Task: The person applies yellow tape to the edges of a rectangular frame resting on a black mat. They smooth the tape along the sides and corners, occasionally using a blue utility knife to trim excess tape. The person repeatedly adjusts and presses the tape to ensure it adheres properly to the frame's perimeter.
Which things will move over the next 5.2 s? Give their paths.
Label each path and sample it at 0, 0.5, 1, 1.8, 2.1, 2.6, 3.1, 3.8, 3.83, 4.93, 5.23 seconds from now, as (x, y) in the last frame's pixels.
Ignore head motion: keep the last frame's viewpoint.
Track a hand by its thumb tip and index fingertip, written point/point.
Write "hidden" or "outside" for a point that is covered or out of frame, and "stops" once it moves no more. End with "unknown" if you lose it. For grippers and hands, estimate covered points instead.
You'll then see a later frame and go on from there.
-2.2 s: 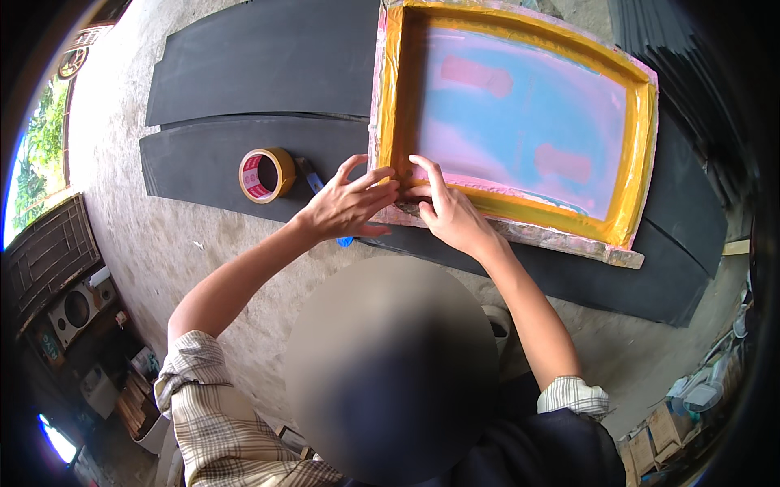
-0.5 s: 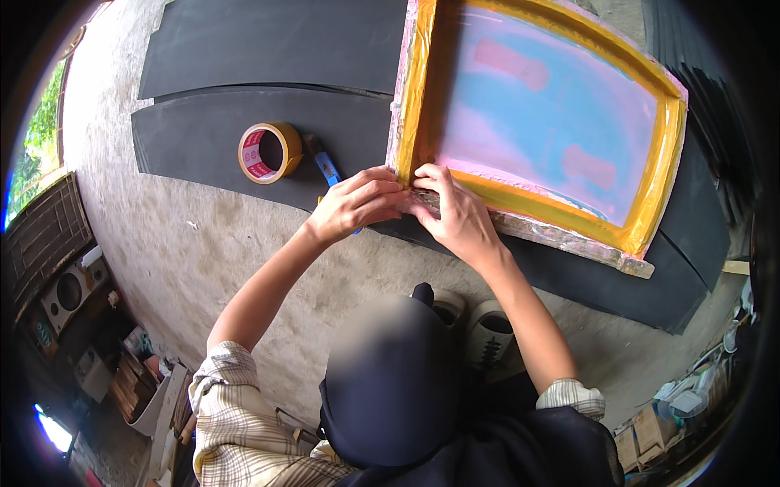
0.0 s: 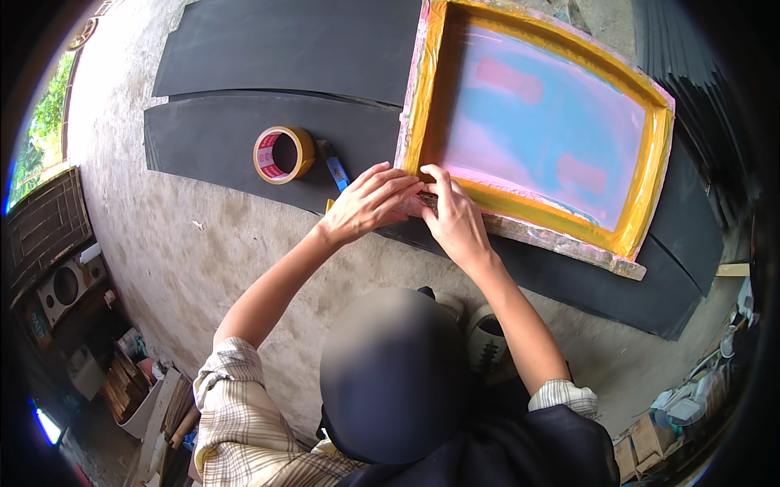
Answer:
left hand: (401, 217)/(418, 183) (409, 216)/(423, 189) (440, 230)/(453, 193) (493, 239)/(512, 211) (456, 192)/(449, 185) (455, 194)/(448, 189) (503, 194)/(492, 160) (497, 215)/(532, 207) (494, 217)/(534, 216) (575, 237)/(606, 238) (465, 198)/(505, 209)
right hand: (423, 204)/(425, 172) (431, 215)/(443, 165) (468, 220)/(481, 178) (525, 229)/(535, 199) (521, 214)/(545, 191) (493, 189)/(527, 157) (585, 209)/(604, 213) (585, 247)/(593, 241) stops

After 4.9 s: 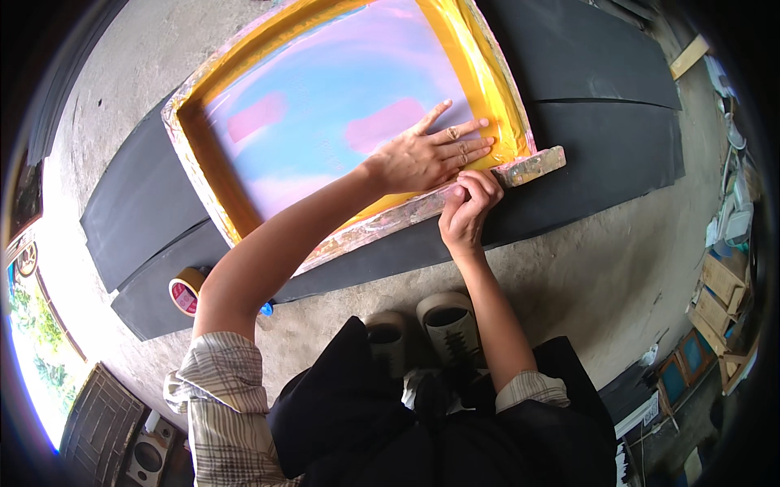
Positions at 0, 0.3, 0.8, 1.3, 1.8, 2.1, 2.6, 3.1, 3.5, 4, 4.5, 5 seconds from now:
left hand: (456, 179)/(491, 153) (327, 227)/(364, 211) (276, 254)/(290, 232) (262, 252)/(240, 242) (279, 239)/(245, 235) (276, 235)/(241, 229) (334, 255)/(320, 231) (393, 241)/(380, 197) (414, 236)/(434, 176) (463, 180)/(502, 158) (373, 212)/(407, 202) (286, 268)/(286, 254)
right hand: (458, 186)/(461, 175) (465, 186)/(467, 175) (466, 178)/(467, 164) (344, 203)/(334, 158) (296, 223)/(276, 192) (317, 217)/(307, 179) (361, 231)/(337, 214) (398, 206)/(377, 187) (528, 151)/(530, 124) (542, 138)/(545, 111) stops

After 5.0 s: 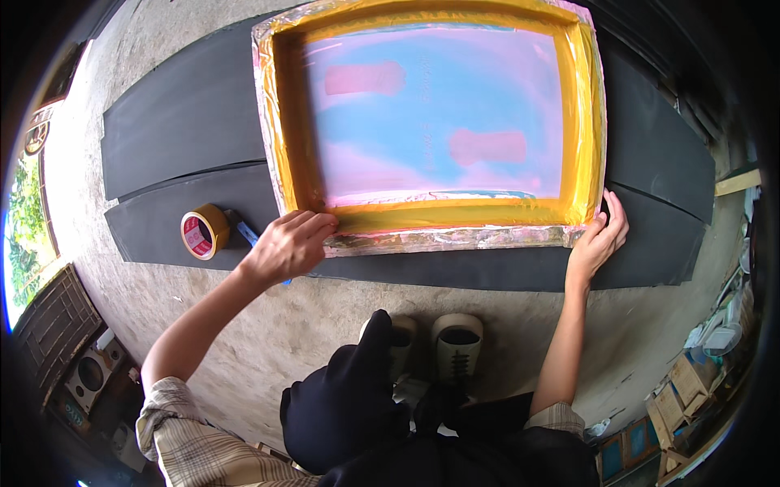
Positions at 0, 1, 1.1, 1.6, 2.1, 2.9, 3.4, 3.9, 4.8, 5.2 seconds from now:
roll of yellow tape: (205, 231) (205, 231) (205, 231) (211, 223) (123, 330) (419, 486) (312, 333) (310, 267) (309, 267) (256, 262)
long strip of yellow tape: hidden hidden hidden hidden hidden outside (511, 276) (471, 236) (465, 226) (441, 217)
left hand: (323, 243)/(329, 229) (304, 275)/(286, 249) (265, 292)/(252, 276) (235, 235)/(221, 222) (174, 336)/(152, 335) (450, 476)/(407, 446) (383, 329)/(348, 290) (343, 258)/(307, 258) (350, 258)/(313, 254) (297, 257)/(272, 245)
right hand: (603, 212)/(612, 192) (565, 203)/(566, 162) (530, 196)/(529, 158) (324, 263)/(311, 252) (207, 442)/(128, 436) unknown

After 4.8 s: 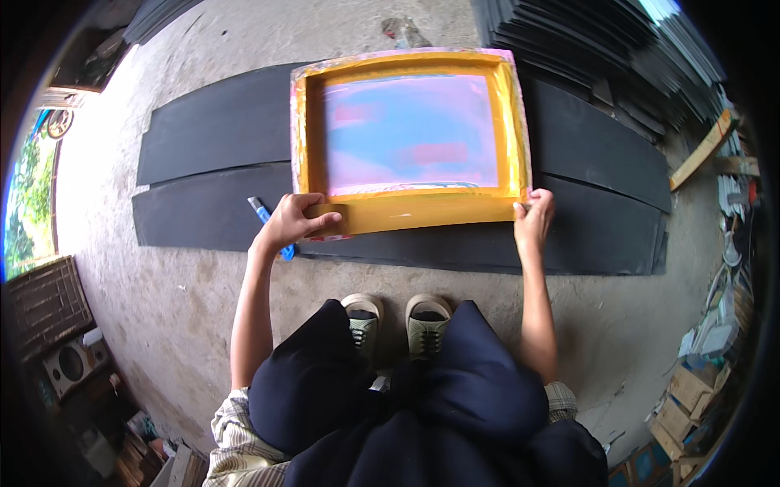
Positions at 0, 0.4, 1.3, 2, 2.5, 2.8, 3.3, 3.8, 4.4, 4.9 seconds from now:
roll of yellow tape: (312, 222) (272, 222) (276, 228) (278, 222) (269, 227) stops
blue utility knife: (267, 219) (267, 219) (267, 219) (267, 219) (267, 219) (267, 219) (267, 219) (261, 231) (268, 242) (270, 240)
long strip of yellow tape: (427, 212) (409, 209) (411, 211) (416, 207) (383, 219) stops
left hand: (341, 216)/(315, 219) (303, 220)/(286, 215) (311, 221)/(295, 220) (319, 219)/(296, 212) (238, 222)/(225, 218) (234, 290)/(237, 287) (262, 277)/(267, 272) (266, 258)/(269, 253) (282, 271)/(281, 268) (212, 255)/(220, 251)
right hand: (516, 205)/(533, 194) (519, 203)/(543, 193) (524, 202)/(548, 194) (522, 201)/(541, 195) (545, 168)/(551, 154) (363, 241)/(363, 228) (306, 263)/(295, 252) (295, 254)/(284, 250) (278, 256)/(287, 248) (296, 262)/(300, 250)

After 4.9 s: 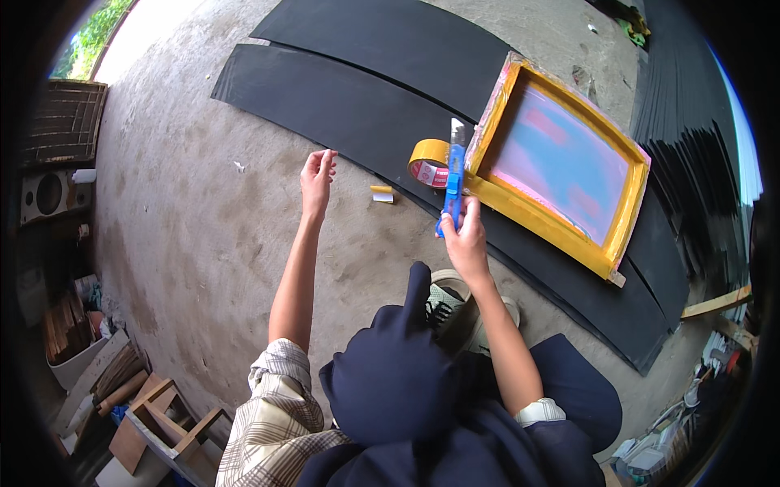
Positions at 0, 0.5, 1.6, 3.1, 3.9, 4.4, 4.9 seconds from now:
roll of yellow tape: (431, 163) (435, 174) (431, 170) (433, 172) (432, 171) (419, 165) (394, 135)
blue utility knife: (453, 180) (483, 205) (461, 202) (468, 208) (461, 200) (455, 196) (450, 181)
left hand: (328, 151)/(335, 153) (457, 165)/(465, 159) (461, 169)/(461, 166) (462, 171)/(461, 166) (457, 166)/(457, 162) (447, 161)/(444, 155) (421, 157)/(418, 140)
right hand: (444, 214)/(454, 205) (472, 226)/(474, 219) (443, 221)/(454, 221) (447, 228)/(458, 230) (443, 220)/(456, 218) (436, 217)/(451, 214) (438, 206)/(450, 197)

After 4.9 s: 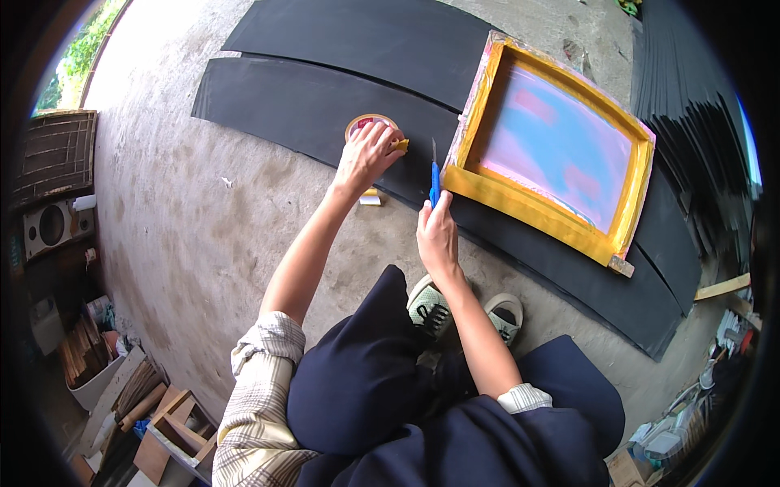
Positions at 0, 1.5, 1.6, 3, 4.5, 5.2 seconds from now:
roll of yellow tape: (372, 134) (370, 150) stops
blue utility knife: (435, 178) (415, 162) stops
long strip of yellow tape: (531, 214) (559, 222) (559, 223) (687, 408) (682, 375) (711, 288)
left hand: (403, 153)/(397, 136) (508, 204)/(513, 188) (510, 205)/(514, 189) (590, 193)/(600, 171) (694, 338)/(695, 318) (690, 240)/(694, 216)
right hand: (426, 204)/(438, 193) (595, 249)/(599, 245) (596, 249)/(601, 246) unknown

